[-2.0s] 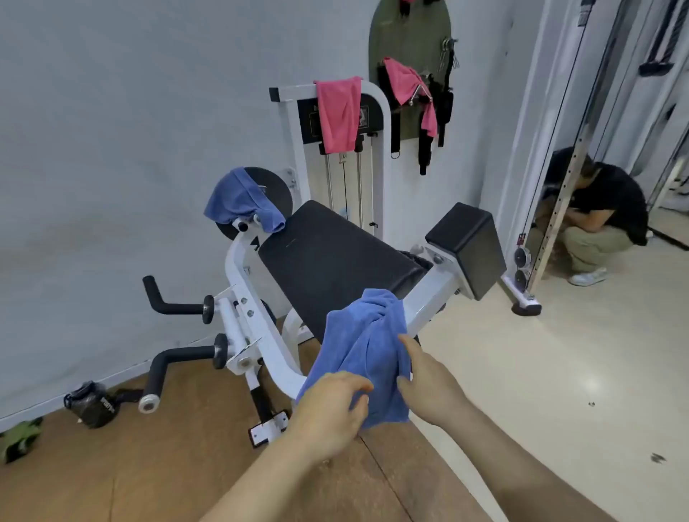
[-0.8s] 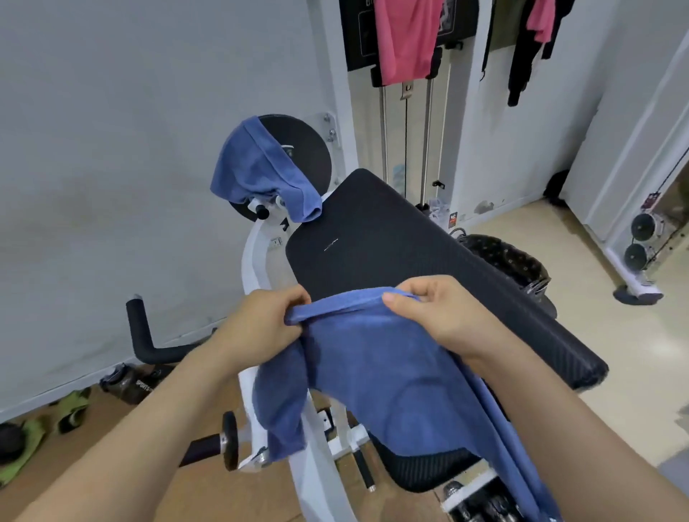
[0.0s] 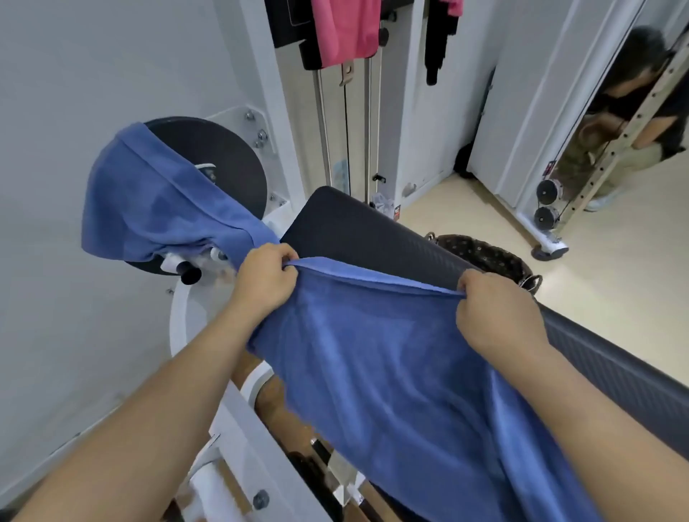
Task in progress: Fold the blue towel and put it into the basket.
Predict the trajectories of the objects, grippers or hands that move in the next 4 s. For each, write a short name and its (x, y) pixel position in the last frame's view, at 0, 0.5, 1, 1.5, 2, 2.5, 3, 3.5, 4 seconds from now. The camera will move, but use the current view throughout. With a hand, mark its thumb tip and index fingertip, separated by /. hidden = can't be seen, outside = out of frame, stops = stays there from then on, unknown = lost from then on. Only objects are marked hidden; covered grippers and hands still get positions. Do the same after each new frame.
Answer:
blue towel with Yoga Fitness logo: (404, 387) (386, 336) (408, 344) (413, 353) (446, 375) (479, 394) (481, 408) (481, 411) (377, 331)
left hand: (283, 268)/(299, 266) (328, 197)/(333, 199) (405, 281)/(413, 267) outside/(564, 503) outside/(561, 517) outside outside (364, 429)/(385, 425) (261, 279)/(270, 262)
right hand: (474, 299)/(466, 296) (458, 255)/(477, 287) (475, 274)/(482, 253) (569, 437)/(615, 427) (628, 413)/(651, 417) outside outside (474, 284)/(452, 267) (304, 234)/(286, 221)

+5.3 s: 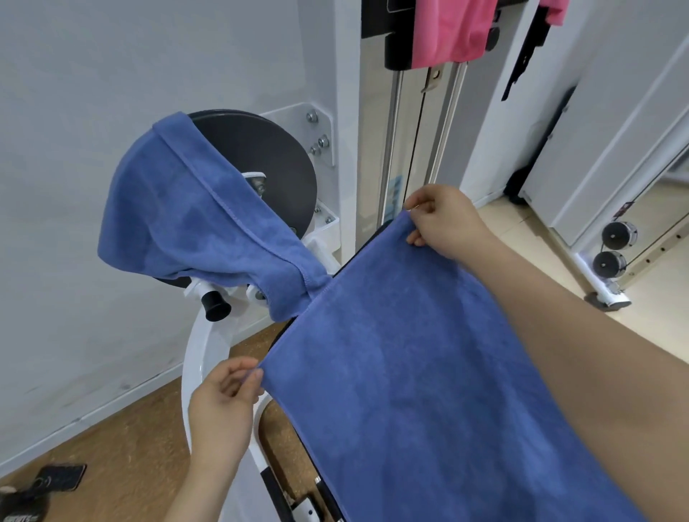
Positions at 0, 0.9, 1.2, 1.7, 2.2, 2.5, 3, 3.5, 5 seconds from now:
blue towel with Yoga Fitness logo: (447, 409) outside outside outside outside outside hidden outside outside
left hand: (259, 371)/(261, 364) outside outside outside outside outside unknown
right hand: (419, 212)/(404, 215) outside outside outside outside outside unknown

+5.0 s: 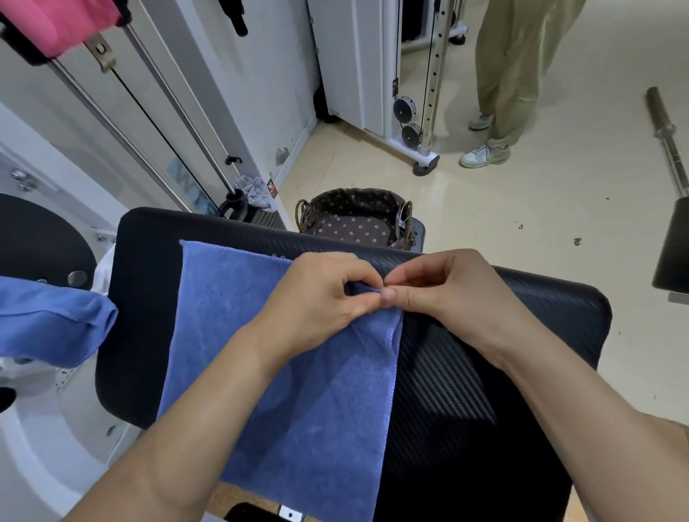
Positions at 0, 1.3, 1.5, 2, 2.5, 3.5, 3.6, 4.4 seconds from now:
blue towel with Yoga Fitness logo: (291, 382) (283, 354) (279, 363) (298, 337) (295, 333) (273, 360) (270, 363) (250, 339)
left hand: (389, 299)/(385, 291) (195, 220)/(207, 211) (228, 262)/(231, 242) (274, 358)/(262, 307) (168, 421)/(159, 419) (143, 445)/(156, 425) (145, 468)/(160, 427) (148, 269)/(157, 266)
right hand: (381, 291)/(385, 288) (422, 274)/(403, 254) (339, 305)/(324, 257) (306, 426)/(270, 385) (305, 495)/(273, 443) (375, 516)/(346, 505) (364, 505)/(334, 495) (376, 300)/(355, 297)

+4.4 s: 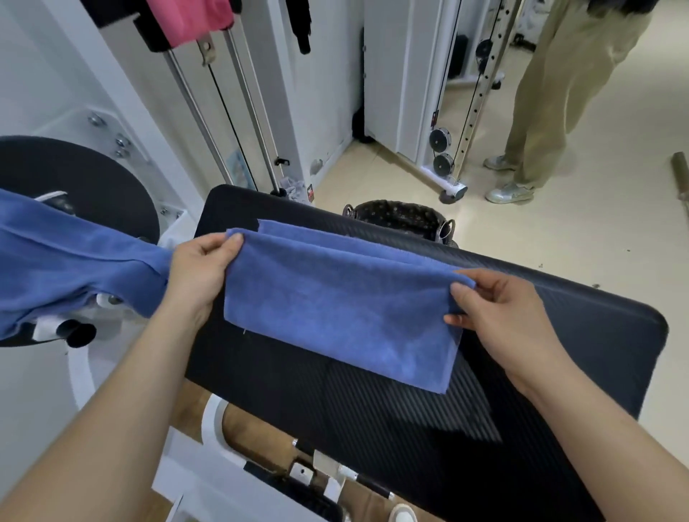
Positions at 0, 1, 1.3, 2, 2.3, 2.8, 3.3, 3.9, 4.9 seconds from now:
blue towel with Yoga Fitness logo: (344, 301) (359, 286) (359, 292) (395, 345) (359, 358) (350, 356) (350, 356) (362, 345) (359, 356)
left hand: (241, 235)/(247, 234) (294, 334)/(308, 320) (284, 334)/(291, 312) (250, 350)/(268, 343) (282, 420)/(289, 417) (300, 418)/(295, 379) (378, 430)/(345, 368) (273, 443)/(281, 426) (275, 451)/(283, 445)
right hand: (455, 286)/(438, 280) (419, 369)/(414, 350) (444, 366)/(432, 352) (455, 181)/(433, 178) (354, 235)/(354, 224) (349, 309)/(336, 273) (388, 355)/(383, 304) (353, 485)/(355, 449) (348, 450)/(353, 459)

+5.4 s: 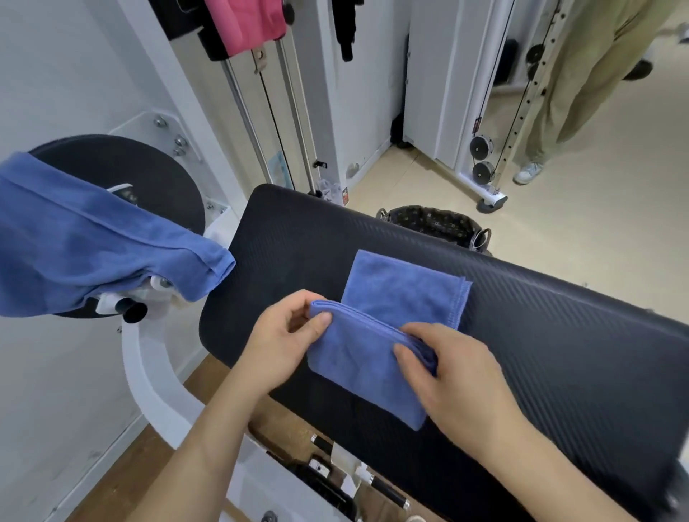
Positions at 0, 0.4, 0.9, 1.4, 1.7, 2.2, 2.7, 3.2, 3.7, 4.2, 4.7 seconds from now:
blue towel with Yoga Fitness logo: (388, 334) (395, 318) (398, 316) (398, 316) (398, 316) (398, 313) (409, 386) (439, 443) (432, 423) (430, 408) (460, 418)
left hand: (328, 312)/(339, 307) (361, 262)/(366, 262) (372, 262)/(359, 244) (418, 336)/(411, 273) (387, 368)/(394, 335) (377, 360)/(388, 338) (409, 455)/(412, 429) (402, 491)/(425, 447) (402, 406)/(373, 388) (447, 455)/(446, 410) (446, 400)/(452, 384)
right hand: (394, 344)/(395, 337) (435, 272)/(436, 283) (433, 271)/(440, 282) (420, 339)/(417, 334) (428, 316)/(420, 303) (409, 362)/(415, 348) (462, 450)/(444, 431) (504, 483)/(485, 460) (482, 403)/(493, 399) (475, 396)/(497, 377) (556, 483)/(578, 341)

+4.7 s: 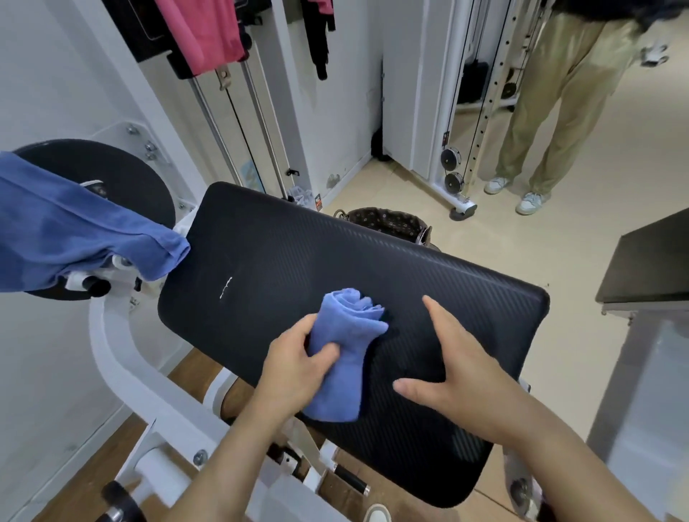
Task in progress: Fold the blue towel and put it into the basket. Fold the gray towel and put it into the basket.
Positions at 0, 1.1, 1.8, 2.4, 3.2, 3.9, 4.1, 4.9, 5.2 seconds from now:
blue towel with Yoga Fitness logo: (344, 355) hidden outside outside (553, 162) (411, 198) (380, 219) (357, 233) (357, 229)

